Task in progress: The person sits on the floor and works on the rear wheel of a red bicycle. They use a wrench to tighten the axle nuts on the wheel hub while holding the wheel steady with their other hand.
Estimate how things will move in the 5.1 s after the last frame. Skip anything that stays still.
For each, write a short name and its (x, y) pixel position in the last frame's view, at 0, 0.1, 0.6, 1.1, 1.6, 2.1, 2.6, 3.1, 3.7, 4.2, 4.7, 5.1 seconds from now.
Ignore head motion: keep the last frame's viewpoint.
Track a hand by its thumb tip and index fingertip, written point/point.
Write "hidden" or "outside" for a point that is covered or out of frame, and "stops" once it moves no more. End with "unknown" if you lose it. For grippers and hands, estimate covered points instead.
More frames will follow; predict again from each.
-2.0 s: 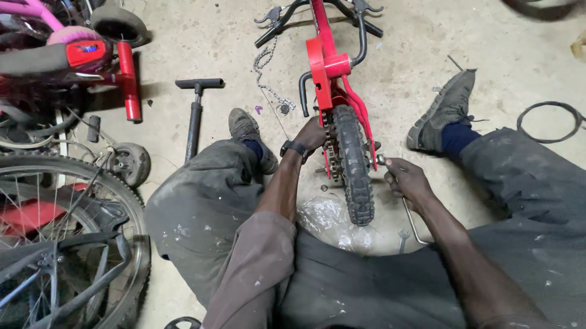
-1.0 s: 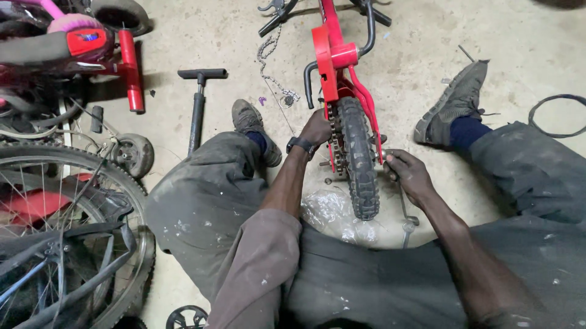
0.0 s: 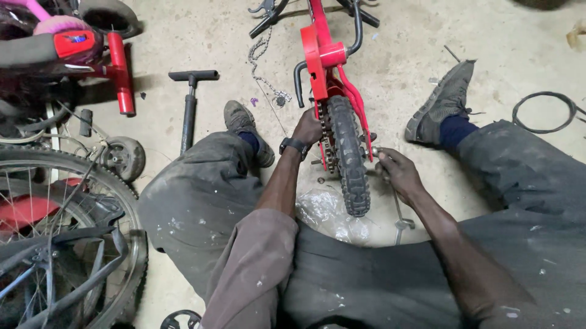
L-shaped socket wrench: (395, 194) (391, 182) (407, 201) (386, 184) (392, 200) (386, 191) (391, 202) (399, 202) (386, 185) (385, 192) (401, 205) (395, 198)
right hand: (382, 154)/(378, 150) (381, 154)/(377, 147) (384, 152)/(381, 158) (378, 155)/(375, 152) (381, 156)/(375, 157) (377, 155)/(375, 153) (380, 158)/(374, 165) (375, 154)/(373, 170) (378, 158)/(372, 164) (377, 155)/(371, 166) (379, 151)/(377, 171) (379, 155)/(372, 164)

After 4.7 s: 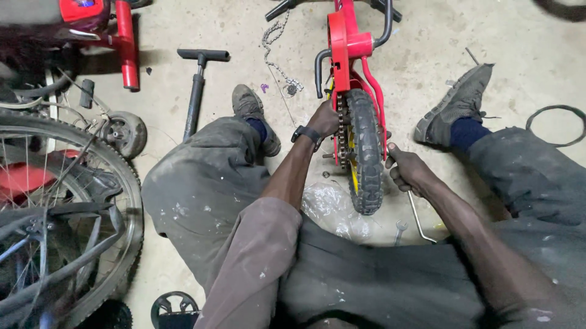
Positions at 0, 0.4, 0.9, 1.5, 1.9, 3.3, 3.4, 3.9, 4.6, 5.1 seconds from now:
small red bicycle: (356, 73) (360, 74) (361, 72) (358, 72) (362, 71) (351, 58) (351, 58) (352, 66) (363, 74) (352, 72)
L-shaped socket wrench: (411, 201) (404, 194) (397, 180) (401, 203) (405, 202) (427, 197) (421, 194) (409, 209) (400, 223) (400, 223)
left hand: (352, 114)/(350, 111) (354, 115)/(350, 113) (357, 115)/(355, 111) (351, 115)/(353, 114) (351, 119)/(353, 117) (319, 117)/(320, 118) (321, 119)/(322, 119) (381, 156)/(354, 141) (348, 215)/(348, 213) (336, 179)/(332, 174)
right hand: (393, 145)/(389, 165) (393, 149)/(386, 158) (397, 148)/(389, 157) (395, 147)/(391, 166) (400, 151)/(395, 167) (400, 166)/(400, 163) (397, 166)/(395, 165) (387, 187)/(395, 179) (378, 120)/(390, 122) (416, 149)/(419, 145)

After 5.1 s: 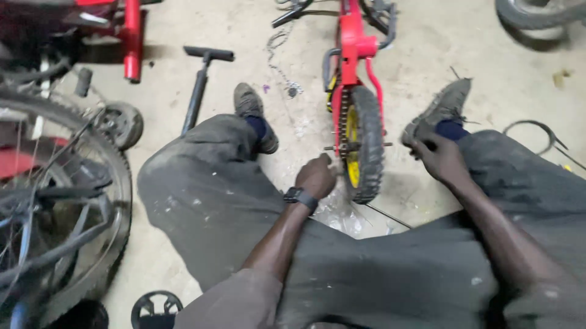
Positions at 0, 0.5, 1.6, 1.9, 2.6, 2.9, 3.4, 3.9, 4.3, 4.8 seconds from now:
small red bicycle: (359, 69) (350, 73) (341, 75) (339, 75) (385, 84) (369, 85) (372, 79) (375, 81) stops
left hand: (333, 168)/(328, 165) (321, 153)/(316, 165) (334, 164)/(331, 173) (332, 163)/(331, 173) (335, 156)/(329, 160) (331, 156)/(325, 160) (332, 156)/(328, 158) (330, 149)/(333, 162) (335, 150)/(339, 161) (340, 153)/(340, 159)
right hand: (409, 148)/(412, 144) (374, 125)/(371, 123) (360, 120)/(357, 119) (362, 120)/(360, 118) (382, 165)/(387, 162) (406, 194)/(405, 198) (415, 146)/(410, 156) (410, 149)/(405, 157) (405, 152)/(401, 162) (409, 149)/(400, 161)

